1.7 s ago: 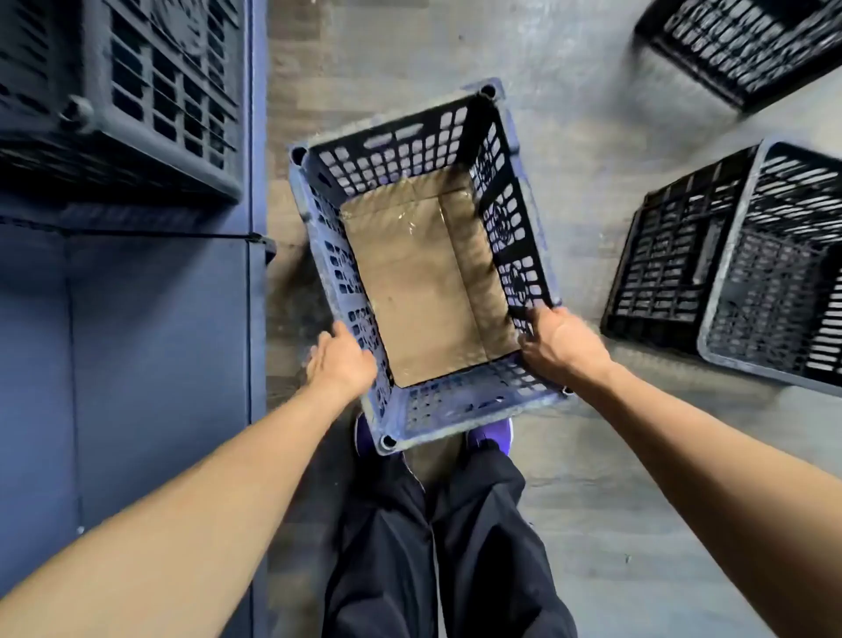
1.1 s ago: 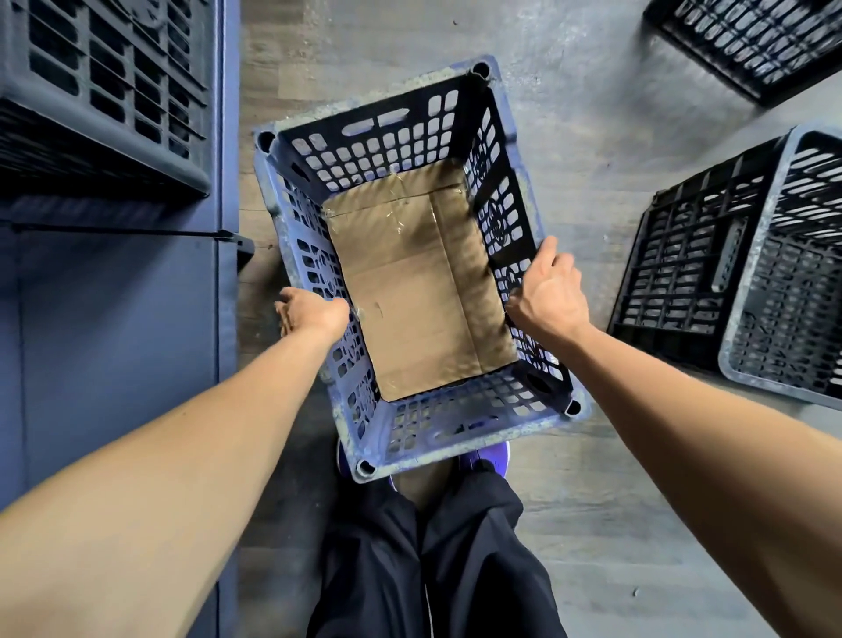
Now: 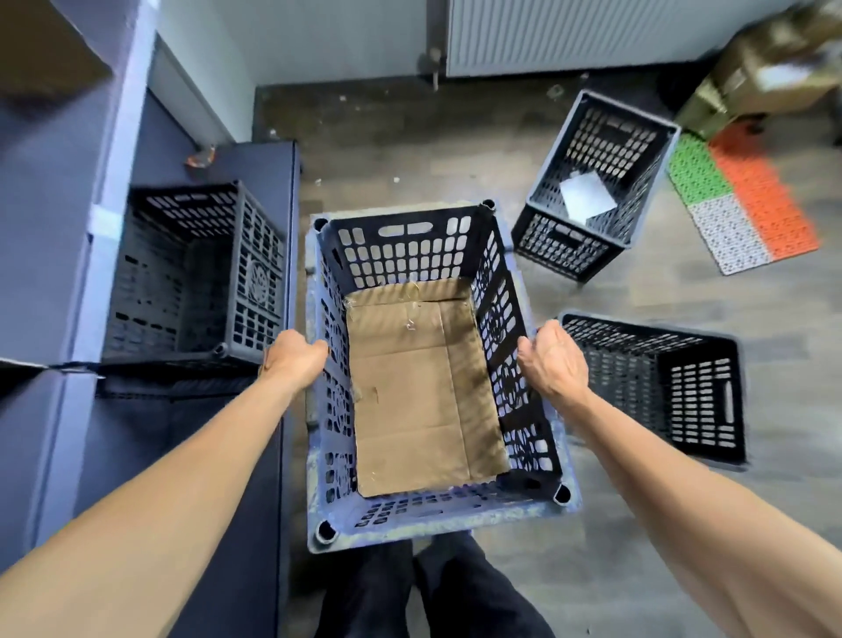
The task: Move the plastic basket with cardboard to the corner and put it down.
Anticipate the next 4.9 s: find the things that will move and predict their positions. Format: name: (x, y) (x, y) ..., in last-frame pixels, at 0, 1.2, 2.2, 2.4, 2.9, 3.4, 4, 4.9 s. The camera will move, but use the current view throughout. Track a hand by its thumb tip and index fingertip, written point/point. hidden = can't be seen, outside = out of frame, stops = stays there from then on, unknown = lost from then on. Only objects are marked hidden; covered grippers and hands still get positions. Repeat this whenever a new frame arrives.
blue plastic basket with cardboard: (428, 375) (393, 132) outside outside outside outside outside (360, 37)
left hand: (316, 344)/(306, 358) (263, 89)/(239, 76) outside outside outside outside outside (337, 54)/(343, 60)
right hand: (527, 335)/(541, 344) (509, 67)/(520, 73) outside outside outside outside outside outside

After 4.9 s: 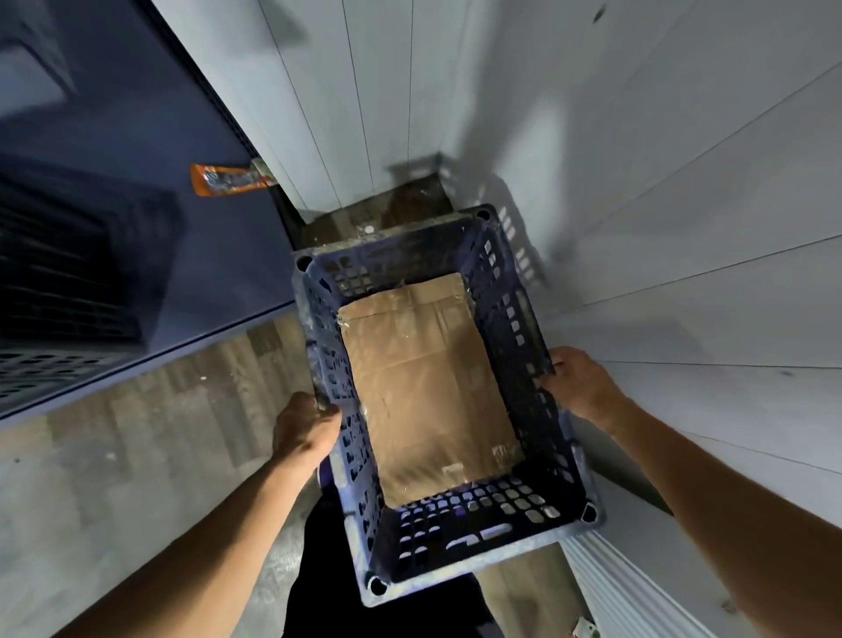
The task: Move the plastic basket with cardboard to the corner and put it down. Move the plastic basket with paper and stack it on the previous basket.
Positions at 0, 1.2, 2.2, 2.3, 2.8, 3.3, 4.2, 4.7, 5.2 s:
blue plastic basket with cardboard: (437, 395) (430, 343) (440, 322) stops
left hand: (331, 402)/(330, 415) (384, 358)/(367, 370) (436, 410)/(427, 374) (433, 418)/(428, 378) (427, 544)/(445, 496) outside outside outside outside
right hand: (543, 376)/(549, 381) (509, 331)/(509, 324) (527, 434)/(535, 411) (528, 459)/(537, 435) outside/(501, 619) outside outside outside outside

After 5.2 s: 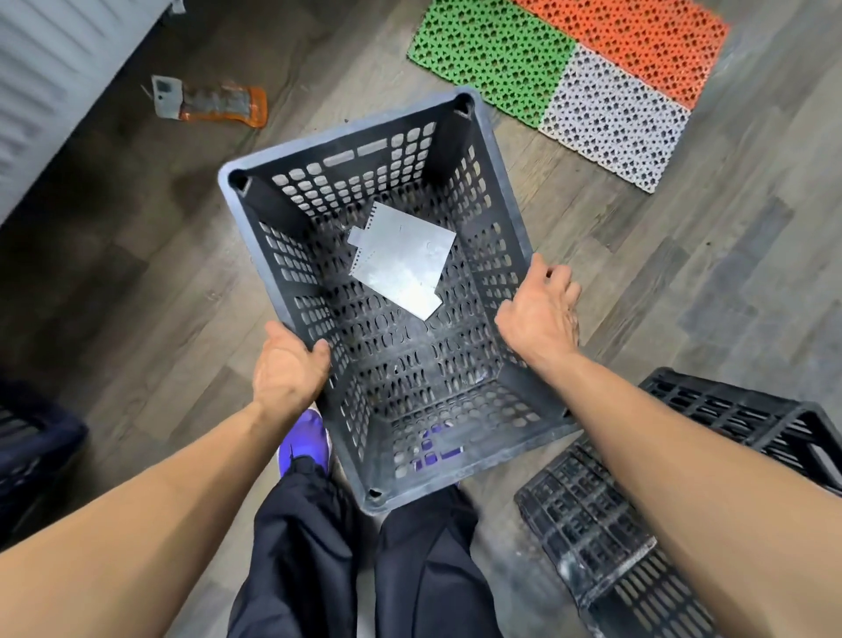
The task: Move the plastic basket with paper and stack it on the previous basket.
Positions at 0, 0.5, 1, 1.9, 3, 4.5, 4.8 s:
gray plastic basket with paper: (401, 296) (397, 319) (335, 434) outside hidden outside outside
left hand: (318, 339)/(287, 342) (280, 354)/(255, 355) (101, 536)/(70, 553) outside unknown
right hand: (513, 304)/(540, 259) (529, 309)/(553, 292) (508, 353)/(524, 382) unknown

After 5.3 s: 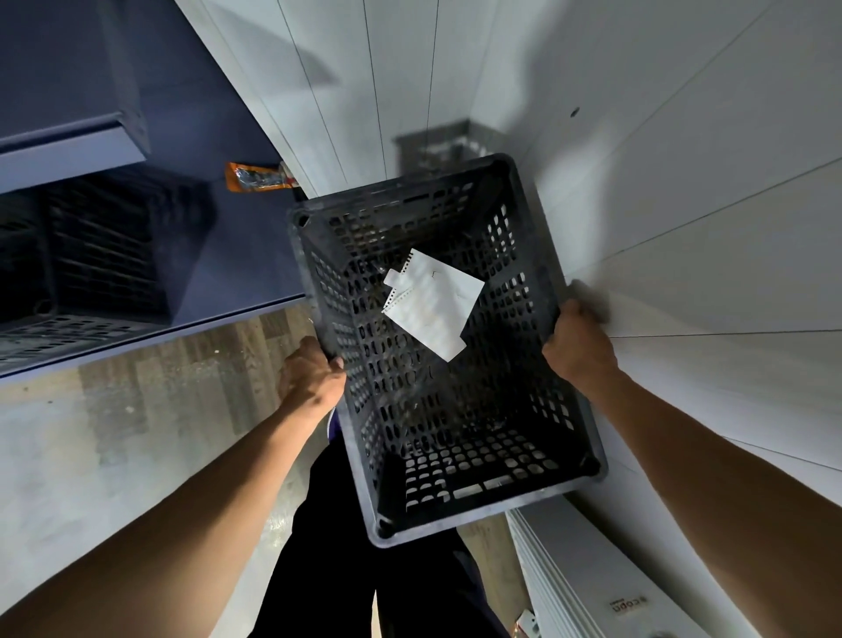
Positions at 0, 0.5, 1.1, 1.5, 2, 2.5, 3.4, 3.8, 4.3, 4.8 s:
gray plastic basket with paper: (447, 346) (452, 347) (441, 345) (450, 323) (439, 349) (418, 366) (425, 346) (437, 349) (433, 348) (503, 283)
left hand: (335, 355)/(323, 355) (342, 355)/(335, 354) (346, 375)/(354, 338) (350, 400)/(359, 372) (350, 430)/(360, 394) (350, 430)/(354, 399) (355, 416)/(355, 399) (359, 418)/(356, 401) (349, 425)/(369, 402) (282, 494)/(323, 474)
right hand: (552, 342)/(566, 321) (547, 347)/(566, 322) (493, 405)/(520, 364) (398, 419)/(415, 420) (360, 482)/(374, 481) (373, 508)/(368, 502) (371, 493)/(374, 488) (379, 493)/(381, 488) (360, 504)/(381, 489) (291, 539)/(348, 535)

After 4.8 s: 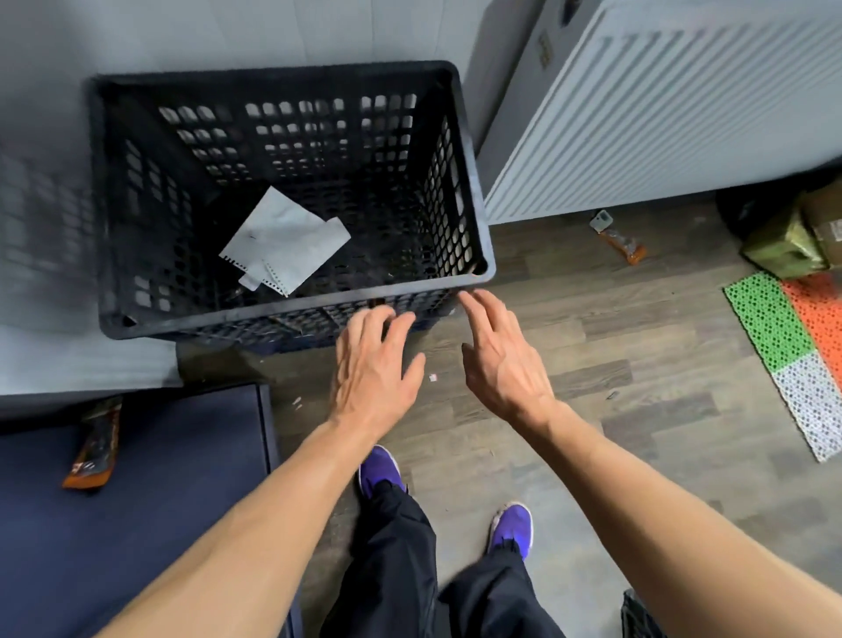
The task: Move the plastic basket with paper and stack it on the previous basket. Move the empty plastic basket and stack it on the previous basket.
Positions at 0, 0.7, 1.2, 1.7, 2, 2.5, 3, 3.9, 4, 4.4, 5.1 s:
empty black plastic basket: (638, 618) (638, 618) (638, 618) (638, 618) (638, 618) (638, 618) outside outside outside outside outside
left hand: (419, 356)/(406, 316) (684, 594)/(664, 543) outside outside outside outside outside outside outside outside unknown
right hand: (469, 355)/(466, 293) (719, 593)/(722, 558) outside outside outside outside outside outside outside outside outside

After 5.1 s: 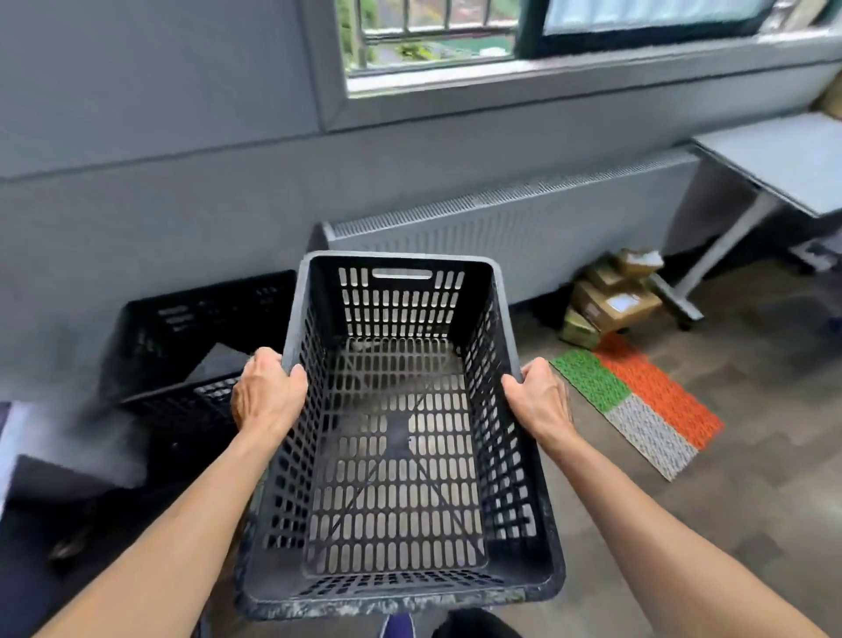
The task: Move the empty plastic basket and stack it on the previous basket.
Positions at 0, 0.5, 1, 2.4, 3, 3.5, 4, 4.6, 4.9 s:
empty black plastic basket: (400, 434) (344, 375) (268, 348) (191, 265) stops
left hand: (294, 366)/(280, 369) (204, 359)/(194, 375) (116, 352)/(112, 372) (118, 313)/(120, 330) (142, 307)/(143, 322) (142, 308)/(145, 318) (140, 310)/(148, 317) (141, 305)/(138, 319) (122, 304)/(76, 303)
right hand: (513, 376)/(524, 383) (412, 284)/(422, 286) (316, 248)/(325, 249) (165, 205)/(164, 211) (174, 212)/(174, 214) (178, 210)/(172, 215) (175, 212)/(166, 216) (181, 215)/(162, 210) (181, 230)/(167, 233)

